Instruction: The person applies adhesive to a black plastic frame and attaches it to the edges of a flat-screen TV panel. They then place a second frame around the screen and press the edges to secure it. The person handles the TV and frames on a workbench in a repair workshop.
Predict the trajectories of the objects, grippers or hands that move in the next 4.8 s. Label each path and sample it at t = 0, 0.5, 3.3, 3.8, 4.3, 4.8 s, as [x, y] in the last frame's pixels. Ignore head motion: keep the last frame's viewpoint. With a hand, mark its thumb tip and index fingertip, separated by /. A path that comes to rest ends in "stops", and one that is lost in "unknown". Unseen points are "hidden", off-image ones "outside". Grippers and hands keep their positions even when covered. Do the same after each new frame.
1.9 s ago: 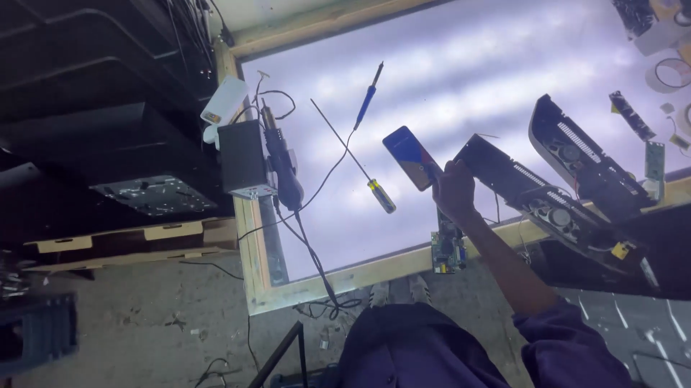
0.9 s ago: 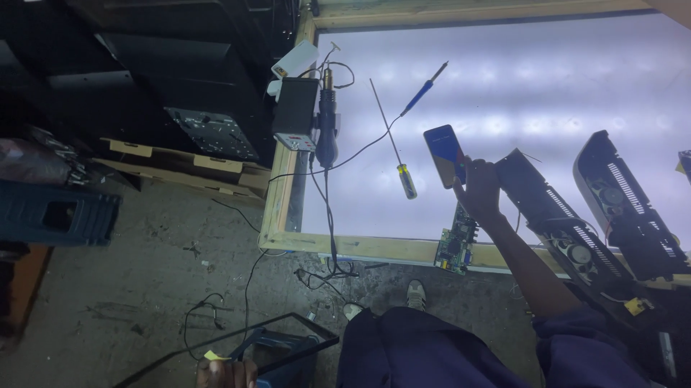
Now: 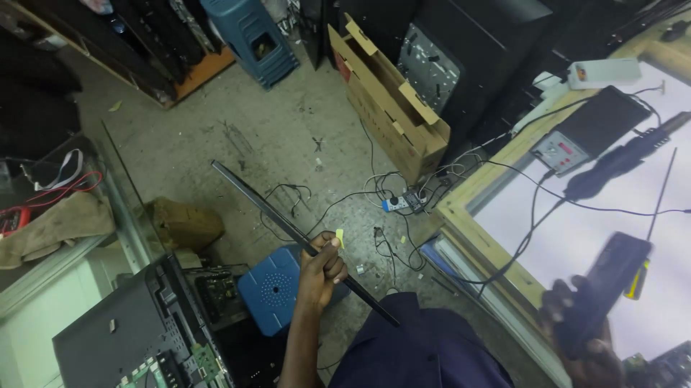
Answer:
smartphone with colorful screen: [602, 293] [342, 134] outside outside outside outside
black plastic TV frame: [297, 237] [234, 186] hidden hidden outside outside
small yellow adhesive strip: [340, 237] [274, 187] hidden hidden outside outside
left hand: [338, 241]/[335, 247] [271, 188]/[269, 197] unknown
right hand: [592, 346]/[572, 279] [355, 169]/[362, 130] outside outside outside outside

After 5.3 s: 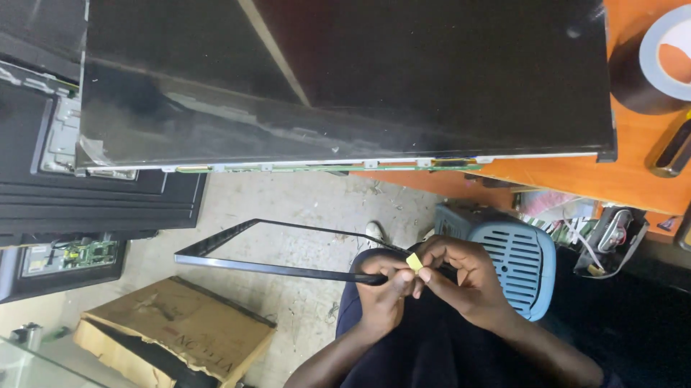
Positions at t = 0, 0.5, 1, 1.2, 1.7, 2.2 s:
black plastic TV frame: [302, 272] [271, 263] [269, 269] [267, 273] [264, 279] [263, 282]
small yellow adhesive strip: [415, 262] [378, 256] [376, 257] [374, 259] [372, 263] [370, 266]
left hand: [408, 272]/[411, 275] [375, 262]/[376, 260] [376, 261]/[373, 264] [374, 263]/[372, 265] [369, 267]/[368, 268] [366, 269]/[367, 269]
right hand: [417, 270]/[418, 275] [376, 260]/[381, 266] [369, 260]/[374, 265] [368, 263]/[374, 267] [366, 267]/[373, 273] [366, 269]/[373, 275]

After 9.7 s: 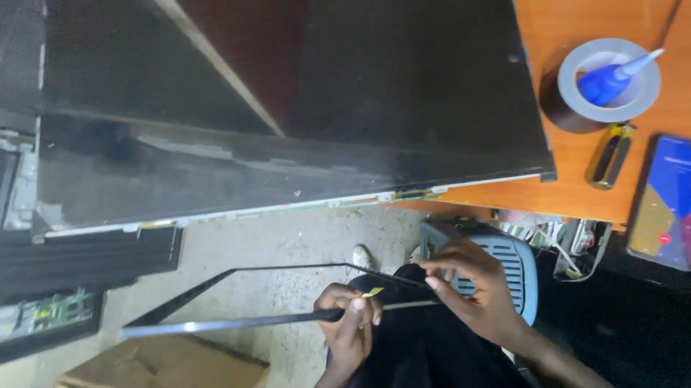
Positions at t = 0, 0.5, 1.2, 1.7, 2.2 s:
black plastic TV frame: [279, 319] [262, 322] [252, 332] stops
small yellow adhesive strip: [371, 292] [367, 299] [367, 304] [370, 307] [374, 307]
left hand: [360, 299]/[358, 302] [360, 302]/[360, 303] [366, 309]/[364, 307] [367, 311]/[367, 311] [370, 311]/[372, 311]
right hand: [428, 277]/[419, 266] [370, 302]/[371, 301] [370, 308]/[369, 306] [374, 309]/[375, 310] [381, 306]/[375, 299]

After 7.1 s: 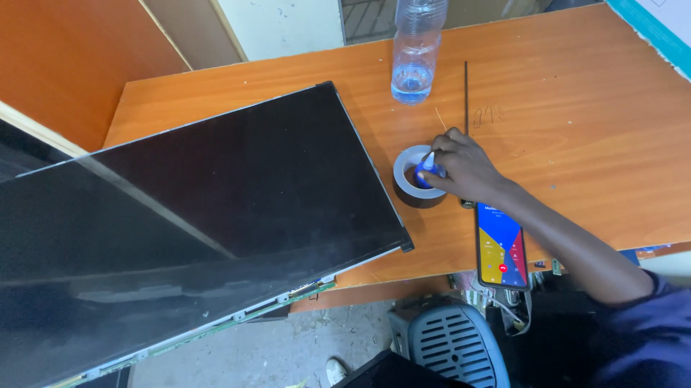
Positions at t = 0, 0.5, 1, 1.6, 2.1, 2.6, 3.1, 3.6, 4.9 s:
small yellow adhesive strip: hidden hidden outside [296, 384] [296, 387] [297, 385] [296, 385] [293, 384] outside
blue glue bottle: [428, 172] [439, 151] stops
right hand: [423, 175]/[441, 171] [435, 156]/[446, 144] [444, 180]/[453, 143] [421, 244]/[416, 245] [405, 236]/[412, 258] [406, 233]/[409, 259] [406, 235]/[410, 260] [414, 242]/[409, 240] outside

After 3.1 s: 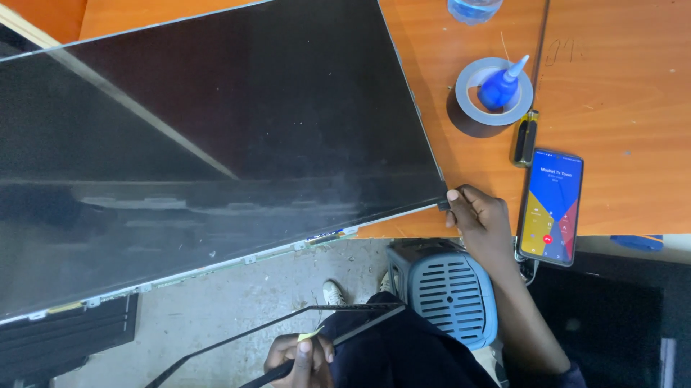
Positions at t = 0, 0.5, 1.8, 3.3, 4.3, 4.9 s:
black plastic TV frame: [276, 373] [253, 386] outside outside outside outside
small yellow adhesive strip: [309, 335] [306, 335] [289, 357] [296, 351] [360, 344] [358, 325]
left hand: [305, 342]/[310, 339] [303, 342]/[309, 346] [296, 355]/[300, 356] [298, 360]/[298, 359] [348, 348]/[346, 344] [357, 339]/[351, 320]
right hand: [451, 191]/[449, 219] [459, 200]/[450, 196] [279, 360]/[279, 359] [290, 357]/[289, 353] [354, 353]/[348, 333] [357, 332]/[352, 319]

